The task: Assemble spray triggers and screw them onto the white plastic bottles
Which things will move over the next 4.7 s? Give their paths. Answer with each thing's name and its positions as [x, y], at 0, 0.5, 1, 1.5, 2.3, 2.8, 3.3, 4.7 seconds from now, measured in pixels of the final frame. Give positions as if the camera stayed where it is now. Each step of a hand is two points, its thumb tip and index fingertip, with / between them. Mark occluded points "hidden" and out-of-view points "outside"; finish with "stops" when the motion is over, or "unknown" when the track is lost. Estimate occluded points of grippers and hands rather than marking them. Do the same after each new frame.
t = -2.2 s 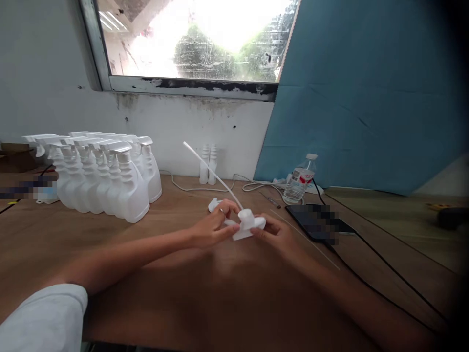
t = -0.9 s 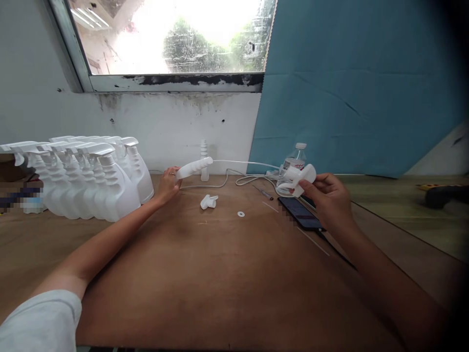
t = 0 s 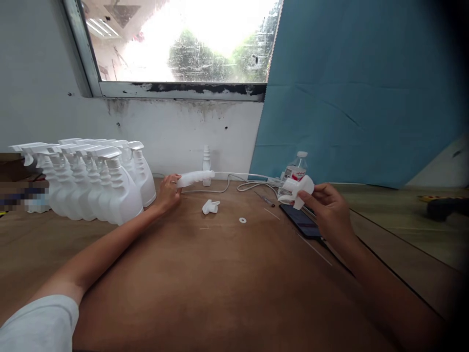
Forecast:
white spray trigger with tube: [300, 190] [295, 192] [288, 196] [258, 171] [234, 170] [234, 171] stops
white plastic bottle: [193, 178] [196, 181] [228, 201] [229, 225] [226, 231] [223, 232] stops
left hand: [180, 187]/[182, 178] [184, 188]/[186, 179] [211, 216]/[211, 202] [224, 242]/[216, 228] [207, 222]/[207, 208] [235, 165]/[236, 163] [236, 169]/[235, 169] [235, 170]/[231, 172]
right hand: [299, 191]/[310, 192] [293, 195]/[302, 192] [283, 185]/[287, 175] [270, 177]/[258, 163] [239, 183]/[238, 177] [235, 187]/[231, 179] [227, 191]/[223, 191] [228, 189]/[223, 194]

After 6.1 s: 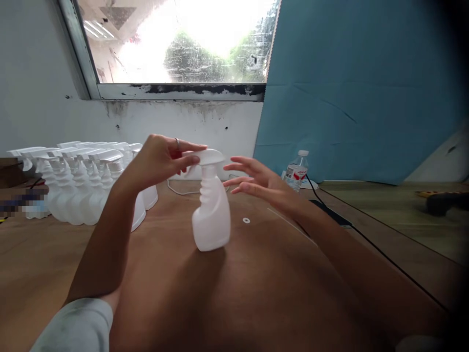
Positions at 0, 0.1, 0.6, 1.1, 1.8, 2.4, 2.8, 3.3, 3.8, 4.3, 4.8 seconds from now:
white spray trigger with tube: [206, 158] [186, 153] [152, 151] [148, 150] stops
white plastic bottle: [211, 217] [195, 202] [156, 187] stops
white spray trigger head: [213, 207] [213, 207] [213, 207] [213, 207] [216, 209] [228, 246] [225, 244] [226, 248] [228, 250] [227, 250] [231, 248]
small white ring gasket: [246, 220] [246, 220] [246, 220] [246, 220] [244, 222] [230, 241] [223, 240] hidden hidden hidden hidden
left hand: [199, 161]/[202, 150] [182, 155]/[185, 145] [152, 153]/[153, 147] [146, 147]/[141, 141] [219, 218]/[221, 210] [227, 256]/[229, 243] [227, 254]/[224, 238] [226, 256]/[223, 249] [225, 256]/[226, 253] [226, 256]/[222, 252] [227, 259]/[224, 245]
right hand: [241, 185]/[230, 163] [253, 172]/[243, 152] [279, 153]/[270, 144] [274, 158]/[266, 153] [247, 224]/[244, 225] [238, 241]/[230, 244] [236, 248]/[228, 249] [236, 250]/[227, 247] [234, 247]/[228, 250] [234, 248]/[224, 246] [259, 214]/[250, 210]

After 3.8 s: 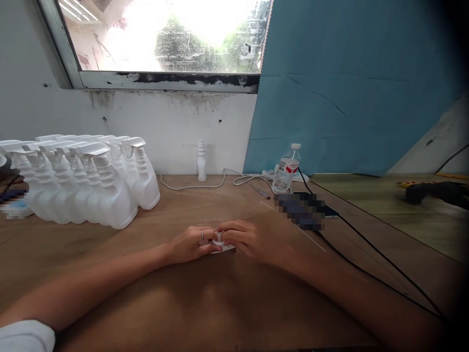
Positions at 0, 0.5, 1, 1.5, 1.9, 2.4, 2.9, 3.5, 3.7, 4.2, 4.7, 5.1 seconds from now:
white spray trigger head: [221, 242] [220, 243] [225, 241] [224, 242] [224, 241] [223, 242] [223, 241] [222, 243] [221, 242] [223, 226] [244, 206] [249, 206]
thin translucent dip tube: [294, 224] [294, 224] [287, 223] [283, 223] [273, 228] [253, 183] [252, 193] [235, 194] [229, 197] [204, 177] [236, 166] [230, 181]
left hand: [219, 249]/[220, 246] [219, 248]/[216, 245] [221, 251]/[218, 238] [222, 254]/[221, 242] [221, 253]/[221, 239] [222, 253]/[227, 238] [222, 252]/[227, 236] [223, 252]/[223, 241] [223, 251]/[223, 243] [223, 231]/[225, 224] [205, 176]/[202, 168] [204, 165]/[200, 163]
right hand: [227, 239]/[221, 243] [228, 240]/[217, 239] [252, 207]/[244, 203] [275, 217]/[272, 218] [281, 236]/[289, 240] [239, 215]/[236, 212] [230, 226]/[227, 227] [219, 232]/[224, 238] [218, 233]/[223, 240] [227, 231]/[224, 222] [248, 206]/[252, 207] [248, 207]/[253, 203]

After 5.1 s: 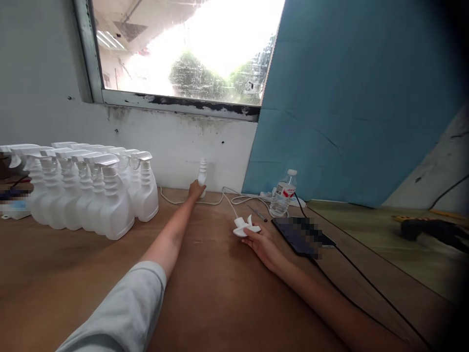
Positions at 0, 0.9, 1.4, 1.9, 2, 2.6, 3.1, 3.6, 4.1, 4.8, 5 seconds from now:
white plastic bottle: [202, 176] [200, 206] [204, 210] [214, 216] [215, 220] [219, 233] stops
white spray trigger head: [245, 228] [282, 228] [309, 228] [240, 188] [233, 182] [224, 177] stops
thin translucent dip tube: [229, 200] [244, 210] [254, 217] hidden hidden hidden hidden hidden hidden hidden hidden
left hand: [205, 181]/[201, 179] [188, 215]/[193, 201] [190, 217]/[196, 204] [205, 229]/[207, 215] [208, 233]/[210, 218] [214, 242]/[215, 231] [215, 242]/[215, 232] [215, 242]/[219, 227] stops

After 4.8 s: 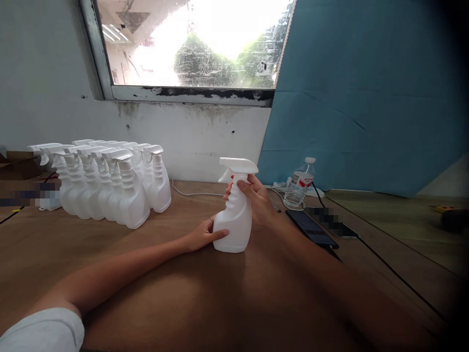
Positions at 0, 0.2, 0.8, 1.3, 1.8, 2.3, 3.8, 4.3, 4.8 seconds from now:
white plastic bottle: [233, 223] [233, 223] [234, 221] [234, 222] [234, 224] [233, 224] [233, 225] [241, 230] [241, 231]
white spray trigger head: [238, 168] [238, 168] [237, 167] [241, 168] [241, 170] [241, 170] [241, 170] [251, 177] [250, 173]
left hand: [228, 232]/[231, 217] [228, 231]/[231, 217] [220, 168]/[227, 163] [246, 163]/[240, 168] [246, 164]/[237, 170] [247, 165]/[239, 171] [246, 166]/[238, 171] [254, 168]/[250, 172] [236, 168]/[238, 159]
right hand: [239, 182]/[235, 178] [240, 182]/[235, 178] [246, 179]/[239, 180] [241, 182]/[238, 179] [238, 182]/[240, 178] [237, 183]/[239, 180] [236, 181]/[237, 179] [243, 195]/[229, 189] [234, 186]/[232, 191]

